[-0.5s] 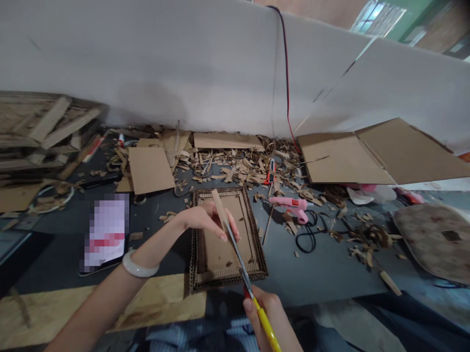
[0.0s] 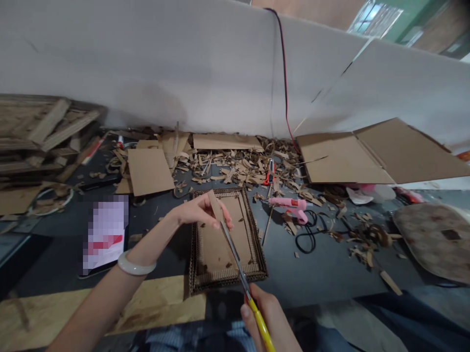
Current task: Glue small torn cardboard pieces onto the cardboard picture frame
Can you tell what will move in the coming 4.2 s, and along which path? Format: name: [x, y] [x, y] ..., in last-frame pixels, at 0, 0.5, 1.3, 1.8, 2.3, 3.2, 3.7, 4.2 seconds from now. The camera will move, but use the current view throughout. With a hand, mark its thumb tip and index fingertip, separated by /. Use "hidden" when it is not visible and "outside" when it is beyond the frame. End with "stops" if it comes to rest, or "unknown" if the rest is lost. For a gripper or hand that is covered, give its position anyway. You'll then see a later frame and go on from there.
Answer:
narrow cardboard strip: [222, 221] [224, 229] [228, 242] [229, 244] [229, 243] [233, 249] [235, 256] [235, 256]
left hand: [219, 231]/[229, 221] [222, 241]/[232, 232] [220, 236]/[228, 225] [219, 236]/[228, 224] [220, 239]/[231, 227] [224, 230]/[232, 223] [222, 232]/[230, 225] [221, 234]/[229, 227]
right hand: [242, 307]/[243, 310] [242, 302]/[240, 315] [240, 316]/[242, 307] [240, 297]/[247, 316] [243, 305]/[241, 300] [244, 294]/[236, 307] [243, 302]/[242, 284] unknown

